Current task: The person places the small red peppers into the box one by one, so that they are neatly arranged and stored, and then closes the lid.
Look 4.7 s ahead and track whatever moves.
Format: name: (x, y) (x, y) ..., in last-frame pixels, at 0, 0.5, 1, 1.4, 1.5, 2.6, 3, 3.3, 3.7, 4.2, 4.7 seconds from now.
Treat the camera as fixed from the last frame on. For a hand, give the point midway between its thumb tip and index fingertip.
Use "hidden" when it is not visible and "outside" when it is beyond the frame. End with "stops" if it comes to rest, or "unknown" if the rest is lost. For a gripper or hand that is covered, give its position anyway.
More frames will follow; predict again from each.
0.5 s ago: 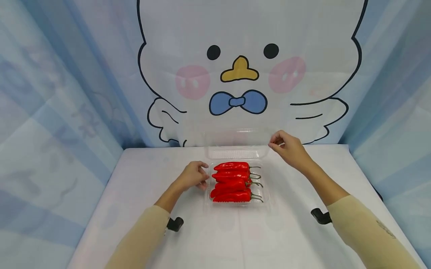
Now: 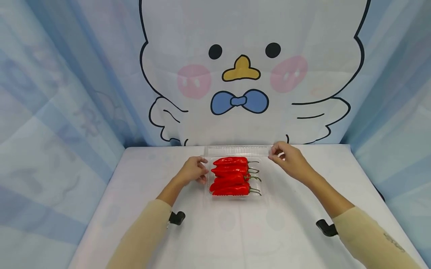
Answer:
left hand: (210, 166) (209, 163) (204, 163) (204, 171) (206, 176) (210, 187) stops
right hand: (272, 156) (273, 165) (271, 170) (272, 176) (271, 177) (271, 184) (270, 184) (269, 183) stops

